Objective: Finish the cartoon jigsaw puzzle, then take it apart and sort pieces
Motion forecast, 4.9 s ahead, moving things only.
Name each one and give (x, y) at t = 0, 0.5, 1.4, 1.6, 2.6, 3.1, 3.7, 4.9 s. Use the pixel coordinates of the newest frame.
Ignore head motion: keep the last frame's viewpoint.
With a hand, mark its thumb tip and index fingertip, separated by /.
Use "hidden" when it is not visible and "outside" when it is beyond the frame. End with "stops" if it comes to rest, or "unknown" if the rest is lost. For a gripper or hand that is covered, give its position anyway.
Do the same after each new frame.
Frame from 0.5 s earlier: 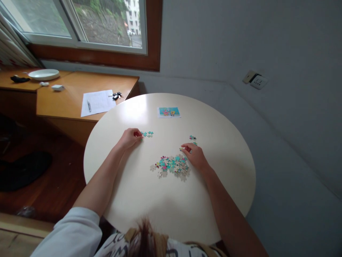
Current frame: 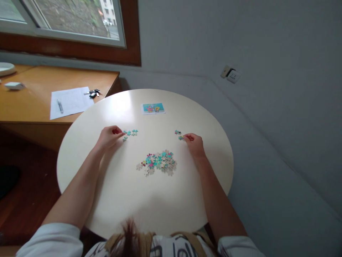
teal jigsaw piece: hidden hidden (164, 153) (164, 153) (162, 147) (159, 146) (135, 136) (136, 139)
left hand: (126, 133)/(121, 135) (121, 129)/(118, 130) (121, 129)/(118, 132) (123, 129)/(119, 131) (149, 141)/(157, 146) (149, 141)/(156, 146) (135, 136)/(134, 136) (135, 137)/(135, 138)
right hand: (183, 137)/(182, 137) (185, 140)/(186, 139) (163, 155)/(163, 152) (164, 155)/(163, 153) (161, 145)/(164, 144) (160, 146)/(161, 145) (160, 146)/(161, 146) (153, 158)/(148, 157)

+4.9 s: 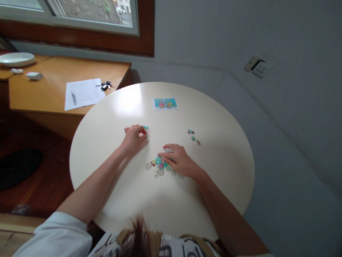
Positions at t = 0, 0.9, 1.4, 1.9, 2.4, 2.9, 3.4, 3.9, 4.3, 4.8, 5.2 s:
pink and blue patterned jigsaw piece: hidden (165, 153) (165, 153) (165, 153) (181, 137) (206, 136) (202, 137) stops
left hand: (145, 135)/(145, 136) (146, 135)/(147, 137) (147, 135)/(147, 137) (148, 136)/(149, 138) (149, 134)/(148, 136) (147, 134)/(146, 136) (147, 134)/(145, 135) (148, 133)/(146, 134) (156, 138)/(158, 129) (166, 149)/(168, 132) (164, 141)/(160, 129)
right hand: (163, 159)/(158, 156) (166, 156)/(164, 151) (166, 156)/(166, 153) (167, 153)/(166, 152) (184, 137)/(182, 135) (208, 134)/(206, 135) (204, 137)/(202, 137) (209, 135)/(207, 134) (201, 134)/(201, 129) (180, 146)/(174, 134) (182, 138)/(180, 127)

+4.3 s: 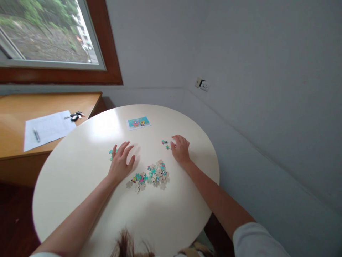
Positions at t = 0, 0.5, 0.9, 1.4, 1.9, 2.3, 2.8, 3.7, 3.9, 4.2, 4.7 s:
left hand: (134, 155)/(134, 147) (145, 164)/(144, 148) (142, 157)/(138, 146) (142, 155)/(136, 145) (145, 143)/(139, 136) (141, 136)/(130, 133) (140, 135)/(129, 132) unknown
right hand: (173, 143)/(172, 139) (157, 157)/(150, 148) (158, 149)/(155, 140) (156, 150)/(154, 141) (145, 141)/(147, 132) (143, 135)/(148, 127) (145, 133)/(150, 127) unknown

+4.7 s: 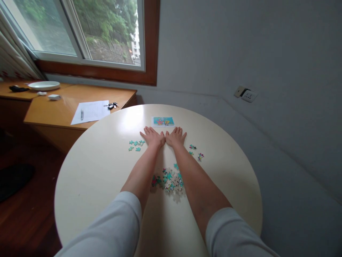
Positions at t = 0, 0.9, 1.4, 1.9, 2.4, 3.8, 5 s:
left hand: (161, 132)/(149, 127) (163, 135)/(152, 129) (164, 138)/(155, 131) (164, 143)/(159, 135) (165, 149)/(161, 139) unknown

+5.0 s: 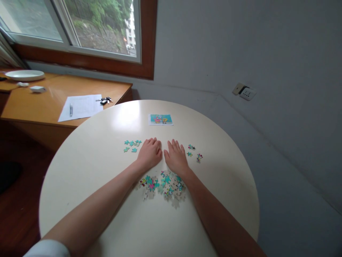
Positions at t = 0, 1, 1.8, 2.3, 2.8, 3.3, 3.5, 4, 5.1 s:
light teal jigsaw piece: (176, 171) (176, 171) (176, 171) (175, 168) (168, 146) (166, 146) (166, 146) (167, 146) (163, 139)
left hand: (159, 149)/(161, 145) (172, 166)/(179, 166) (171, 173)/(174, 169) (172, 170)/(172, 170) (167, 148)/(166, 148) (167, 147)/(166, 147) (165, 147)/(166, 146) (166, 149)/(167, 144) (163, 141)/(162, 139)
right hand: (166, 150)/(168, 142) (181, 139)/(177, 135) (178, 139)/(173, 138) (177, 140)/(172, 139) (172, 141)/(168, 145) (168, 144)/(166, 146) (168, 145)/(166, 144) (169, 143)/(168, 143) (169, 143)/(167, 141)

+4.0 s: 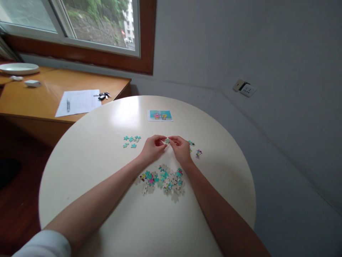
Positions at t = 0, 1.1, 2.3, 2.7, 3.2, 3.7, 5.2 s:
light teal jigsaw piece: (167, 141) (163, 135) (166, 137) stops
left hand: (166, 145)/(167, 140) (163, 137)/(161, 135) (163, 139)/(166, 136) (164, 139)/(165, 136) (165, 139)/(165, 138) (166, 139)/(164, 141) (164, 140)/(165, 142)

